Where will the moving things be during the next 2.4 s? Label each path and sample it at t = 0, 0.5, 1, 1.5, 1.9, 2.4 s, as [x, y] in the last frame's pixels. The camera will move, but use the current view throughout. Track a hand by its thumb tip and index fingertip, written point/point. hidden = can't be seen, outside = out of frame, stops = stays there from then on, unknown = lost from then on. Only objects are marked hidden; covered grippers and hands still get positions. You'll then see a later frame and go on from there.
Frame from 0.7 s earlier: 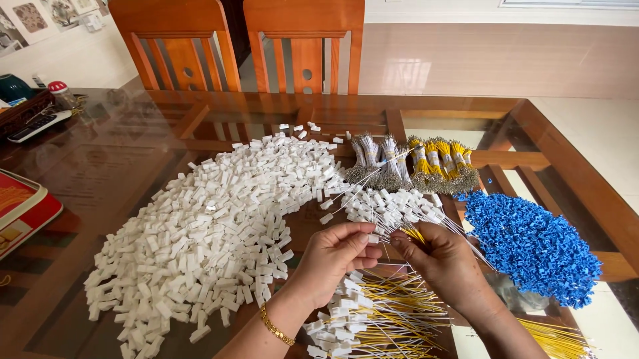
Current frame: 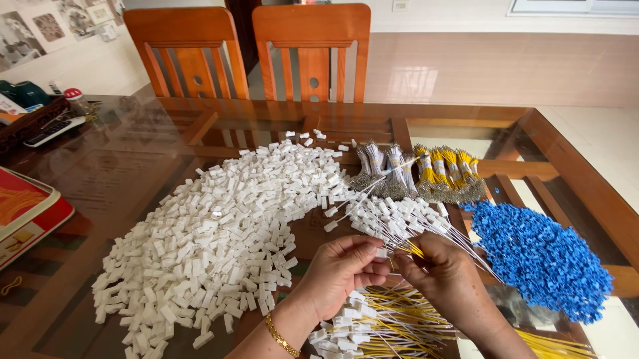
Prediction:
bunch of yellow wires: [413, 250] [414, 251] [408, 253] [438, 241] [443, 215] [397, 243]
white connector with wire: [381, 253] [380, 254] [384, 257] [382, 253] [343, 264] [343, 264]
left hand: [372, 250]/[381, 245] [370, 252]/[376, 244] [373, 255]/[381, 247] [378, 259]/[386, 253] [334, 226]/[332, 218] [340, 229]/[343, 217]
right hand: [400, 262]/[405, 264] [399, 262]/[401, 265] [397, 264]/[402, 264] [416, 247]/[410, 249] [427, 218]/[424, 229] [381, 255]/[387, 265]

